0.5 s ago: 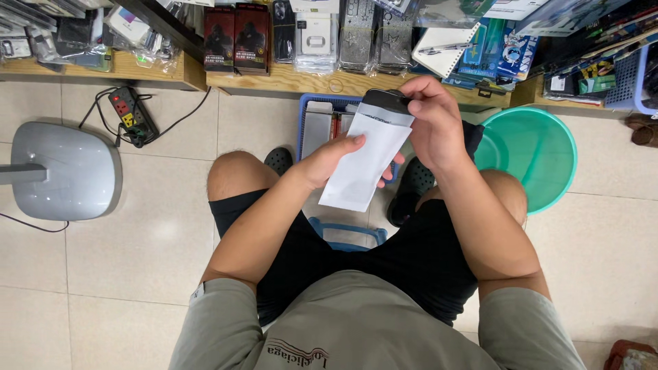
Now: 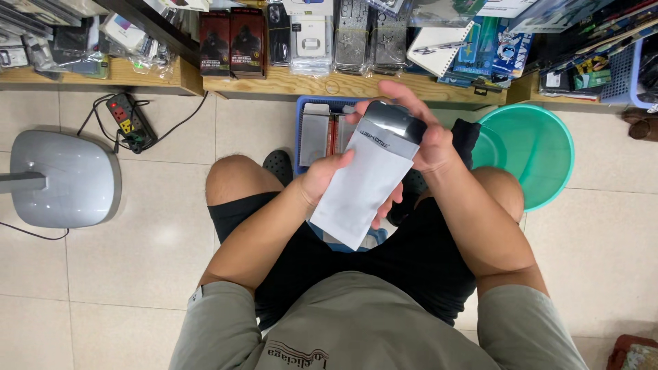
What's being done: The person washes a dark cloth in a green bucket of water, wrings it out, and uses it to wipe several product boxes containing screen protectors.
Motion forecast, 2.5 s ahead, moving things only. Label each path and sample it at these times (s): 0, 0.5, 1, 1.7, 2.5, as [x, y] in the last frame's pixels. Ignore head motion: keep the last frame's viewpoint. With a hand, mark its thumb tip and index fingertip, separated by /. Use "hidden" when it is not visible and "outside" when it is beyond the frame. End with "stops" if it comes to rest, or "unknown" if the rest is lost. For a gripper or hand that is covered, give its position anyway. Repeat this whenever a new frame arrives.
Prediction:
white paper sleeve: [364, 185] [371, 191] [362, 194] [357, 196] [338, 133]
black screen protector with eagle logo: [374, 164] [443, 93] [393, 120] [359, 156] [347, 138]
left hand: [350, 147]/[403, 182] [359, 156]/[413, 183] [350, 127]/[409, 152] [327, 113]/[389, 130] [315, 106]/[372, 120]
right hand: [434, 144]/[378, 87] [517, 58]/[467, 19] [461, 65]/[412, 47] [404, 90]/[356, 80] [368, 167]/[341, 113]

